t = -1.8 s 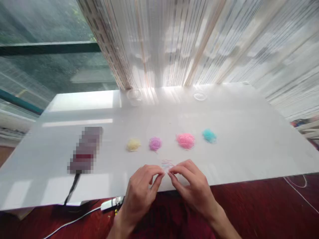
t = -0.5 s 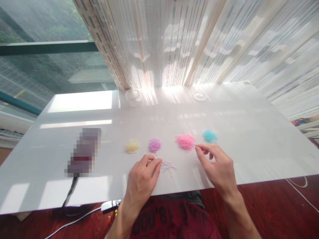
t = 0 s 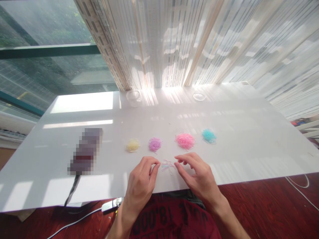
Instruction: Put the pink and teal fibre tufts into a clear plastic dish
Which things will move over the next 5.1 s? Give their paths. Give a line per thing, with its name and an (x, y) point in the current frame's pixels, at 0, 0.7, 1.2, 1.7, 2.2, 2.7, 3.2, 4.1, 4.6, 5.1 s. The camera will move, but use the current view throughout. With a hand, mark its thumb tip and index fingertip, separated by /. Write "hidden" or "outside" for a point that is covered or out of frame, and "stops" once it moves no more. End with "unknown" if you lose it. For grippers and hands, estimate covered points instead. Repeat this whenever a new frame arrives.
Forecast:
left hand: (157, 165)/(159, 165) (160, 169)/(162, 166) (162, 169)/(164, 165) (160, 171)/(162, 168) (159, 169)/(161, 171) (160, 174)/(164, 174) (161, 169)/(163, 165) (160, 166)/(162, 166) (160, 168)/(162, 168) (159, 170)/(162, 169)
right hand: (178, 163)/(175, 160) (173, 166)/(170, 169) (198, 143)/(197, 144) (199, 144)/(196, 144) (175, 170)/(171, 169) (172, 172)/(170, 173) (192, 148)/(191, 147) (195, 147)/(194, 146) (172, 168)/(169, 165) (169, 172)/(167, 169)

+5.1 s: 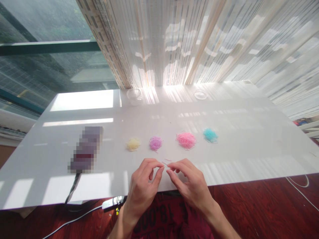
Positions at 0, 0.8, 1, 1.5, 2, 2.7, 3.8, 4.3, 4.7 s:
left hand: (160, 169)/(162, 168) (129, 149)/(128, 145) (145, 160)/(147, 155) (161, 167)/(164, 167) (155, 169)/(156, 170) (136, 169)/(136, 170) (157, 172)/(159, 167) (159, 163)/(161, 162) (157, 168)/(160, 168)
right hand: (170, 171)/(167, 168) (182, 171)/(179, 168) (177, 176)/(176, 172) (180, 171)/(179, 176) (163, 154)/(160, 156) (149, 157)/(145, 155) (217, 134)/(217, 136) (203, 149)/(200, 149) (170, 169)/(168, 163)

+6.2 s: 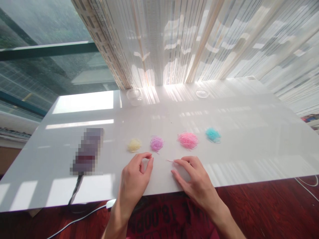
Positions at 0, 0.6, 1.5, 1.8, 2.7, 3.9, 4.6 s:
left hand: (151, 158)/(151, 157) (165, 161)/(166, 163) (163, 165)/(163, 165) (168, 156)/(167, 156) (183, 139)/(183, 143) (148, 158)/(143, 143) (142, 147)/(142, 137)
right hand: (176, 170)/(174, 162) (180, 167)/(178, 170) (175, 163)/(176, 167) (195, 150)/(194, 151) (201, 138)/(197, 136) (183, 152)/(182, 139) (182, 145)/(180, 133)

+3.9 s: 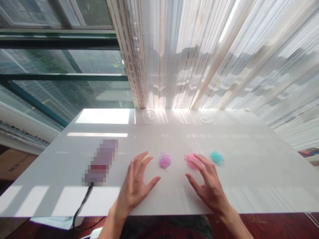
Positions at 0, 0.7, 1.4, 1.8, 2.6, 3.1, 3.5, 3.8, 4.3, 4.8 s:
clear plastic dish: (149, 116) (149, 116) (149, 116) (149, 116) (149, 119) (165, 187) (166, 188) (166, 188) (167, 188) (176, 186)
left hand: (156, 174)/(153, 158) (150, 162)/(152, 152) (164, 172)/(168, 153) (168, 168)/(173, 154) (154, 127)/(146, 110) (164, 196)/(164, 170) (167, 197)/(164, 169) (167, 197)/(163, 170) (170, 199)/(166, 172) (175, 194)/(170, 166)
right hand: (190, 172)/(190, 158) (188, 164)/(187, 152) (187, 164)/(187, 154) (189, 163)/(188, 154) (197, 159)/(196, 156) (208, 158)/(203, 155) (259, 167)/(238, 158) (197, 169)/(198, 151) (186, 161)/(189, 164) (193, 146)/(198, 155)

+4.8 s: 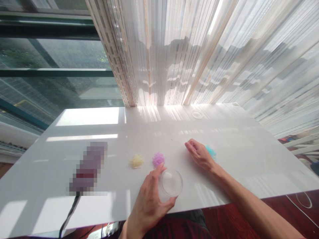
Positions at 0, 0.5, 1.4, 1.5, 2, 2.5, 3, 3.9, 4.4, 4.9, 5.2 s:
pink fibre tuft: (191, 157) (196, 156) (189, 165) (189, 165) (172, 177) (175, 177) stops
clear plastic dish: (170, 185) (187, 171) (187, 170) (188, 169) (171, 184) (173, 182) stops
left hand: (170, 192)/(164, 166) (195, 176)/(182, 158) (194, 174)/(180, 156) (194, 175)/(179, 157) (175, 187)/(162, 168) (176, 187)/(164, 168) stops
right hand: (185, 143)/(191, 151) (184, 151)/(188, 159) (196, 153)/(185, 155) (205, 152)/(188, 151) (209, 184)/(205, 175) (194, 174)/(192, 176) (194, 159)/(191, 158) (187, 172)/(186, 175) (175, 152)/(173, 152) (183, 170)/(181, 173) (192, 154)/(188, 154)

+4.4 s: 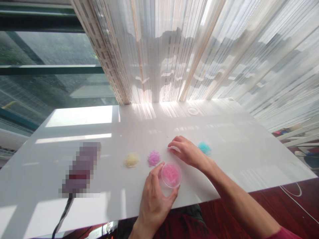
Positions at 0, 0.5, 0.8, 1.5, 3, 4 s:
teal fibre tuft: (204, 148) (204, 148) (204, 148) (204, 148) (204, 148) (184, 157)
right hand: (171, 149)/(169, 149) (178, 167)/(176, 171) (187, 151)/(183, 150) (179, 174)/(173, 177) (195, 150)/(199, 139) (177, 154)/(178, 159)

